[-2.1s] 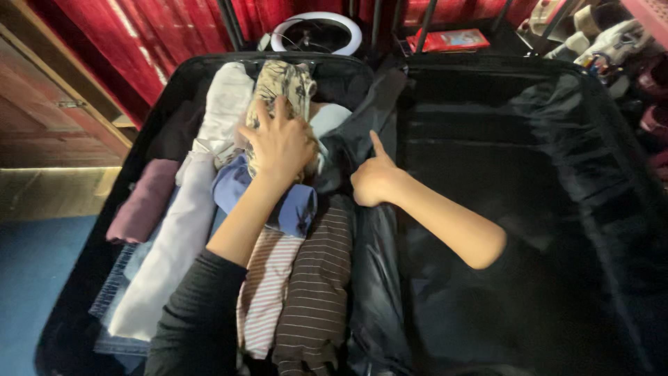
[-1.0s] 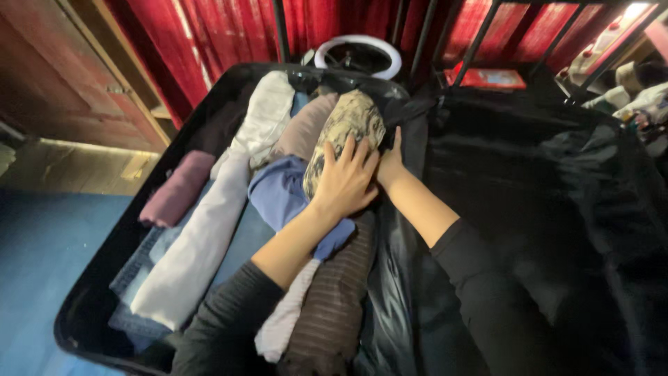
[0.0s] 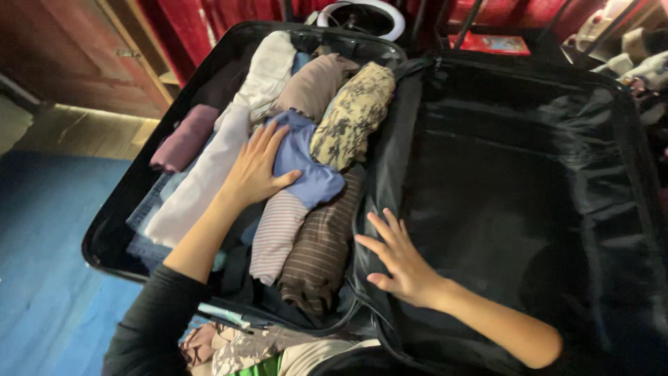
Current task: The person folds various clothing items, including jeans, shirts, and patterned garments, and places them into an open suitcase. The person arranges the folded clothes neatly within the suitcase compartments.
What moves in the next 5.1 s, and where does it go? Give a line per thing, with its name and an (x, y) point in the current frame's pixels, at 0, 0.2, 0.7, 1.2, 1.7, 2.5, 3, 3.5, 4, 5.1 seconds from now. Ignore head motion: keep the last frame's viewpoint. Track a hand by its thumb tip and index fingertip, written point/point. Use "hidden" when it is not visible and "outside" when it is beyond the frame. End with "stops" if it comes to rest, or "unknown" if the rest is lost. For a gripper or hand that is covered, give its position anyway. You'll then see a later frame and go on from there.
light blue jeans: (243, 225) (243, 218) (242, 205) (231, 207) (229, 190) (279, 105) (631, 180) (526, 179) (525, 187) (499, 212)
pale lavender-white garment: (200, 183) (200, 183) (200, 183) (200, 183) (174, 174) (194, 155) stops
periwinkle blue shirt: (301, 162) (301, 162) (301, 162) (301, 162) (288, 148) (286, 160) (284, 167) stops
left hand: (301, 174)/(286, 125) (298, 169)/(281, 125) (257, 143)/(247, 149) (261, 180)/(237, 161) (254, 172)/(231, 150) (343, 121)/(328, 98) (504, 135)/(505, 99) (470, 214)/(463, 159) (400, 226)/(438, 189) (427, 247)/(427, 241)
right hand: (366, 280)/(358, 237) (362, 281)/(356, 238) (374, 276)/(359, 242) (378, 276)/(360, 244) (370, 275)/(359, 238) (420, 236)/(416, 171) (569, 187)/(617, 161) (551, 268)/(563, 250) (534, 278)/(536, 253) (576, 150)/(574, 140)

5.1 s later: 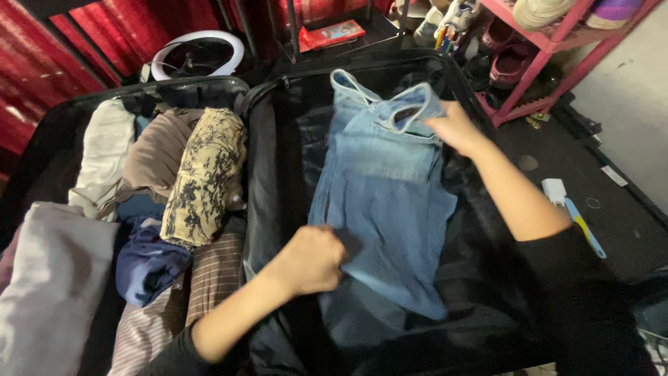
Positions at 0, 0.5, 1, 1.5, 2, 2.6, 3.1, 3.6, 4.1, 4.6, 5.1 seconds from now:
light blue jeans: (381, 204) (387, 229) (392, 238) (394, 250) (391, 243) (390, 223) (394, 234) (389, 229) (399, 217) (396, 209) (389, 211)
left hand: (332, 270)/(330, 264) (366, 341)/(334, 323) (338, 296)/(358, 251) (337, 208)/(354, 219) (362, 221)/(357, 196) (356, 226)/(337, 217) (351, 286)/(334, 228) (352, 336)/(364, 297) (349, 228)/(346, 212) (345, 212)/(336, 195) (367, 298)/(362, 240)
right hand: (418, 118)/(414, 109) (398, 117)/(405, 105) (471, 268)/(423, 249) (473, 197)/(446, 207) (440, 196)/(425, 195) (426, 210)/(428, 203) (458, 275)/(461, 225) (444, 359)/(418, 303) (463, 239)/(452, 233) (436, 214)/(443, 207) (431, 289)/(418, 235)

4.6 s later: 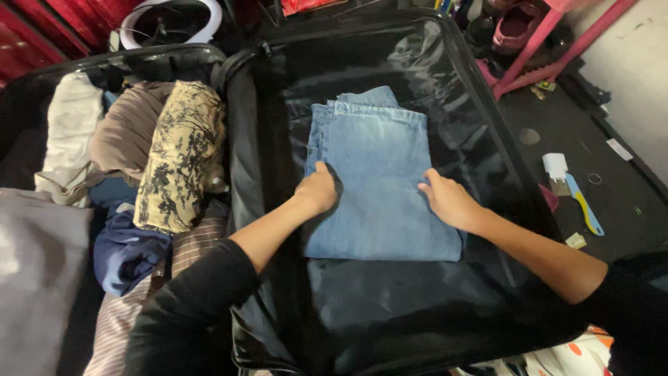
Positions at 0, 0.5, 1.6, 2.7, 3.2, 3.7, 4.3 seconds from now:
light blue jeans: (380, 183) (368, 188) (381, 209) (376, 244) (368, 251) (421, 157) (407, 149)
left hand: (327, 188)/(317, 171) (351, 276)/(345, 217) (324, 175)/(324, 183) (331, 178)/(319, 170) (312, 120)/(307, 129) (316, 127)/(289, 129) (321, 141)/(287, 137)
right hand: (422, 186)/(429, 178) (415, 264)/(401, 210) (437, 188)/(427, 177) (369, 214)/(379, 208) (384, 218)/(381, 217) (442, 126)/(447, 137) (385, 227)/(390, 162)

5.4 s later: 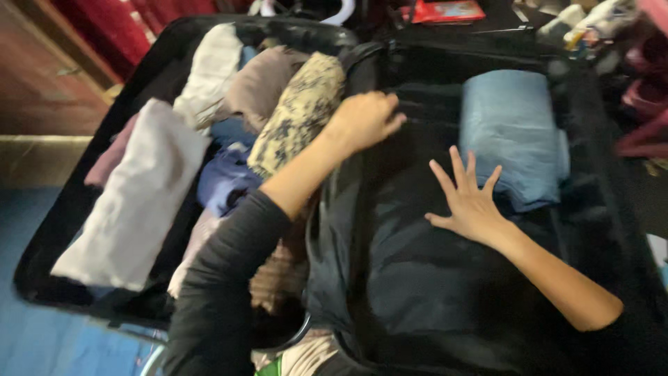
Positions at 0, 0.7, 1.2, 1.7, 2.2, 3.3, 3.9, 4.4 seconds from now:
darker blue jeans with elastic waistband: hidden (89, 221) (129, 206) (142, 170) (197, 223) (336, 234) (453, 201) (467, 224)
pale lavender-white garment: (134, 196) (134, 196) (189, 183) (240, 138) hidden (228, 196) stops
mauve rolled garment: (111, 155) (111, 155) (111, 155) (110, 79) (175, 106) stops
left hand: (402, 117)/(385, 111) (91, 234)/(76, 225) (141, 244)/(85, 232) (129, 220)/(113, 206) (258, 276)/(254, 260) (289, 195)/(257, 164) (315, 224)/(294, 197) (316, 204)/(300, 164)
right hand: (429, 221)/(435, 163) (225, 268)/(193, 244) (171, 257)/(189, 232) (197, 144)/(179, 188) (226, 189)/(223, 195) (384, 238)/(383, 214) (563, 170)/(557, 153) (547, 198)/(539, 191)

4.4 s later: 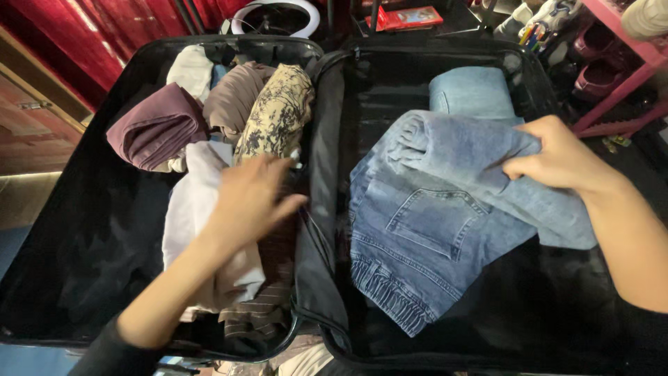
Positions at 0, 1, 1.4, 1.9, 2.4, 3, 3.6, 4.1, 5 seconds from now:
darker blue jeans with elastic waistband: (444, 204) (429, 198) (429, 200) (428, 186) (430, 180) (471, 130) (431, 183) (436, 181) (536, 193)
left hand: (300, 201)/(281, 165) (389, 254)/(367, 197) (369, 261)/(384, 222) (354, 262)/(381, 226) (375, 274)/(413, 249) (399, 103)/(432, 76) (378, 220)/(358, 206) (389, 221)/(354, 185) (417, 145)/(405, 58)
right hand: (510, 170)/(502, 164) (428, 128)/(431, 92) (443, 142)/(442, 132) (464, 115)/(456, 108) (495, 265)/(447, 240) (560, 151)/(568, 110) (492, 238)/(503, 228) (471, 250)/(460, 217) (621, 199)/(630, 125)

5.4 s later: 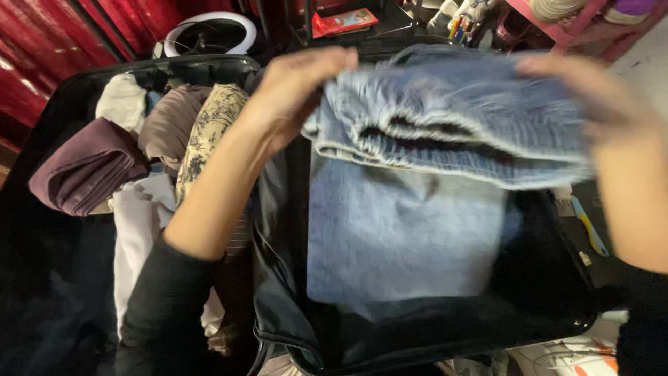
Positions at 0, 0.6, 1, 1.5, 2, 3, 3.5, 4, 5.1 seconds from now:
darker blue jeans with elastic waistband: (428, 167) (399, 196) (402, 201) (398, 233) (392, 250) (343, 153) (337, 132) (338, 133) (357, 131)
left hand: (343, 68)/(349, 64) (342, 145)/(347, 113) (358, 162)/(370, 111) (338, 233)/(357, 197) (347, 256)/(375, 255) (301, 200)/(297, 174) (301, 204)/(295, 178) (305, 210)/(301, 186) (304, 219)/(298, 207)
right hand: (506, 94)/(496, 73) (434, 172)/(456, 131) (433, 181)/(470, 140) (467, 272)/(472, 267) (473, 284)/(427, 260) (351, 223)/(336, 176) (350, 190)/(332, 148) (328, 183)/(332, 141) (336, 168)/(343, 127)

